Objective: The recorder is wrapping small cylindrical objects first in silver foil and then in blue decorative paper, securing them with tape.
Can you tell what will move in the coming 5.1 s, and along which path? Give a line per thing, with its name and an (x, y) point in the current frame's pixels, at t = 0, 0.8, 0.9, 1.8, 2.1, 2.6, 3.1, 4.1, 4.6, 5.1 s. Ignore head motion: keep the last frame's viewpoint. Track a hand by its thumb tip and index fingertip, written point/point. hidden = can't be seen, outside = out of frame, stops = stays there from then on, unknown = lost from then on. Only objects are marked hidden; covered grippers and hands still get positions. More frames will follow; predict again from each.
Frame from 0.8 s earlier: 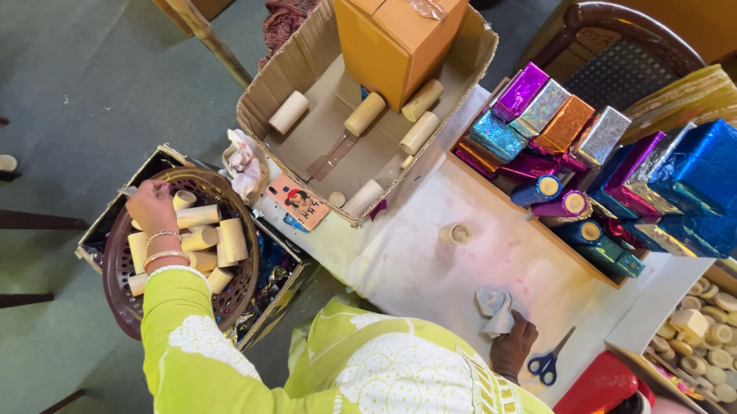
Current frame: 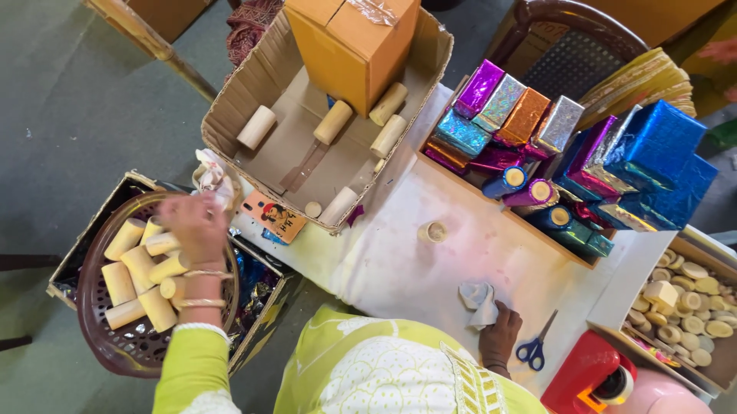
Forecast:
hollow wooden cylinder: (433, 232) (445, 255) (447, 259) (465, 297) (463, 291) (477, 290) (487, 294) (479, 287) (500, 289) (477, 258)
white wiping cloth: (479, 302) (467, 278) (446, 273) (475, 281) (501, 291) (492, 295) (483, 300) (500, 287) (469, 310) (492, 322)
left hand: (213, 201)/(213, 196) (445, 272)/(445, 247) (448, 277)/(445, 263) (468, 311)/(468, 282) (470, 288)/(463, 264) (485, 286)/(476, 262) (487, 300)/(483, 251) (476, 294)/(470, 269) (490, 297)/(491, 266) (468, 265)/(468, 230)
right hand: (493, 319)/(496, 301) (471, 285)/(473, 267) (448, 281)/(448, 267) (481, 284)/(461, 280) (481, 297)/(492, 301) (484, 282)/(468, 269) (494, 293)/(482, 286) (512, 293)/(495, 290) (488, 297)/(473, 286) (496, 329)/(496, 320)

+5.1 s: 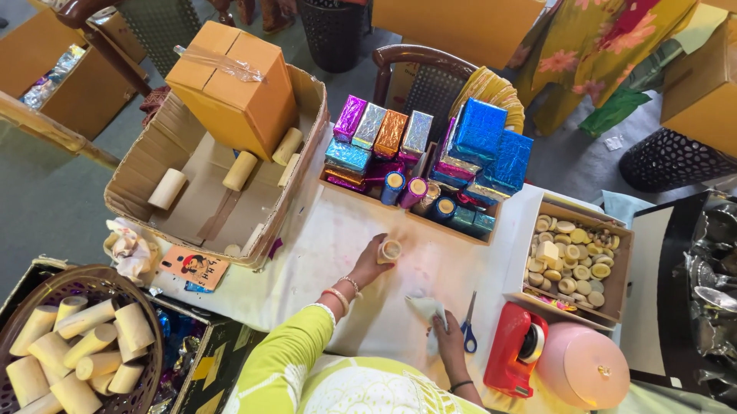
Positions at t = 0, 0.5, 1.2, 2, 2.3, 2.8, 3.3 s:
white wiping cloth: (428, 313) (444, 276) (438, 256) stops
silver and magenta foil piece: outside outside outside outside (147, 407) (177, 393) (177, 404)
left hand: (394, 266)/(386, 235) (325, 344)/(332, 325) (250, 365)/(254, 358) (216, 356)/(206, 354) (172, 397)/outside (204, 375)/(193, 370) (232, 309)/(233, 301)
right hand: (433, 318)/(433, 310) (439, 283)/(448, 265) (421, 281)/(421, 266) (372, 295)/(369, 291) (371, 295)/(370, 293) (373, 291)/(373, 288) (377, 285)/(376, 282)

